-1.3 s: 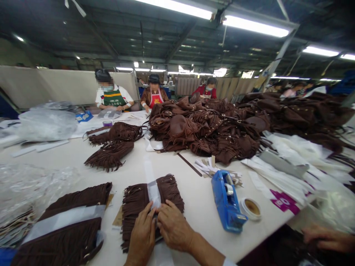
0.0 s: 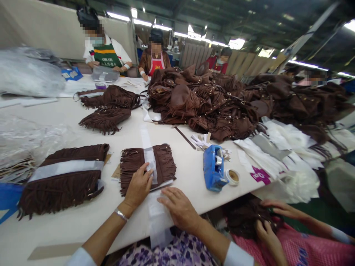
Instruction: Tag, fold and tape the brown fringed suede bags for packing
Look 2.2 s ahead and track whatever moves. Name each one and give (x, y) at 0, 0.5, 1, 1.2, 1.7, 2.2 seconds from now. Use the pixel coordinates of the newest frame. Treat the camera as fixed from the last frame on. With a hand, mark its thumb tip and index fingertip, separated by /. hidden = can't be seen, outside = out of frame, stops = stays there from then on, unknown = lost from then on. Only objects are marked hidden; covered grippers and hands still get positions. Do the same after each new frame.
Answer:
translucent white paper strip: (151, 174) (153, 188) (149, 169) stops
left hand: (151, 177)/(154, 171) (151, 178)/(154, 172) (148, 177)/(152, 168) (147, 177)/(153, 170) (149, 175)/(150, 170) (144, 174)/(152, 170)
right hand: (170, 208)/(158, 200) (163, 232)/(159, 233) (150, 166)/(150, 168) (151, 163)/(151, 164) (154, 161)/(153, 162) (153, 161)/(154, 163)

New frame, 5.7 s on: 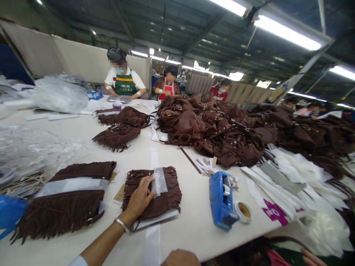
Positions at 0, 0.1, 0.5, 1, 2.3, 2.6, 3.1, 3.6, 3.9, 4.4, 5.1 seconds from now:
translucent white paper strip: (160, 183) (160, 182) (157, 191) (155, 193) (155, 195) (155, 195) (156, 199) (157, 199) (159, 200) (156, 195) (157, 196)

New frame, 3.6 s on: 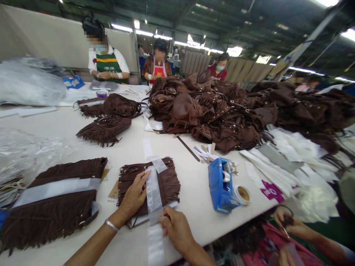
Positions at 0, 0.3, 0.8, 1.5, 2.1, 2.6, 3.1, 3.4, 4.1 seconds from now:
translucent white paper strip: (154, 194) (155, 195) (152, 190) (154, 190) (153, 188) (153, 188) (153, 184) stops
right hand: (163, 219)/(163, 225) (160, 230)/(161, 228) (157, 195)/(158, 197) (154, 177)/(157, 178) (153, 182)/(157, 181) (153, 184)/(156, 183) (166, 173)/(157, 166) (169, 168)/(157, 163) (159, 159)/(157, 159)

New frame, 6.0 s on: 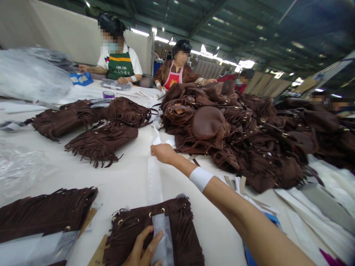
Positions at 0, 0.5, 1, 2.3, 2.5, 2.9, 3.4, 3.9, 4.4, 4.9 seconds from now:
translucent white paper strip: (161, 236) (163, 260) outside outside outside outside outside (161, 260) stops
right hand: (154, 154)/(153, 153) (157, 159)/(158, 158) (168, 156)/(166, 156) outside outside outside outside outside outside outside

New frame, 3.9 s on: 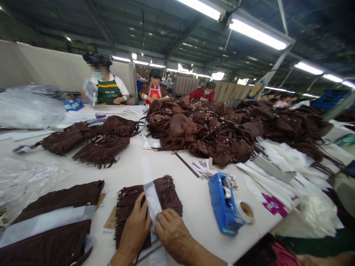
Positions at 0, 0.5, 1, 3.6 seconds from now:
translucent white paper strip: (153, 203) (153, 203) (153, 203) (156, 210)
left hand: (148, 211)/(152, 196) (148, 210)/(151, 197) (147, 210)/(151, 197) (153, 218)/(153, 204)
right hand: (154, 227)/(157, 228) (152, 229)/(154, 231) (151, 232)/(153, 232) (243, 203)/(239, 214)

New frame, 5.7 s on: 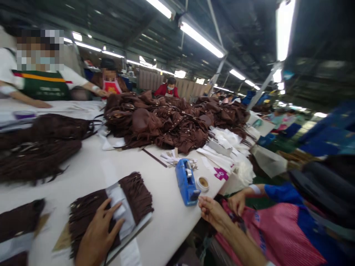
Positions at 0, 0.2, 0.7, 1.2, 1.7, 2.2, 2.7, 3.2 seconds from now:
translucent white paper strip: (121, 210) (117, 212) (115, 211) (114, 211) (115, 210) (115, 212) (118, 209) (118, 208)
small piece of clear tape: (199, 198) (195, 199) (123, 233) (122, 232) (125, 228) (123, 232) (127, 233) hidden
left hand: (119, 219)/(118, 206) (117, 219)/(117, 205) (116, 221)/(116, 206) (114, 221)/(115, 206) (115, 222)/(115, 206) (117, 223)/(115, 206) (120, 222)/(118, 205) (111, 219)/(114, 201)
right hand: (196, 200)/(198, 201) (193, 201)/(198, 204) (121, 232)/(125, 230) (125, 232)/(124, 232) (128, 234)/(131, 221) (126, 234)/(131, 229) (131, 236)/(135, 232) (131, 195)/(129, 194)

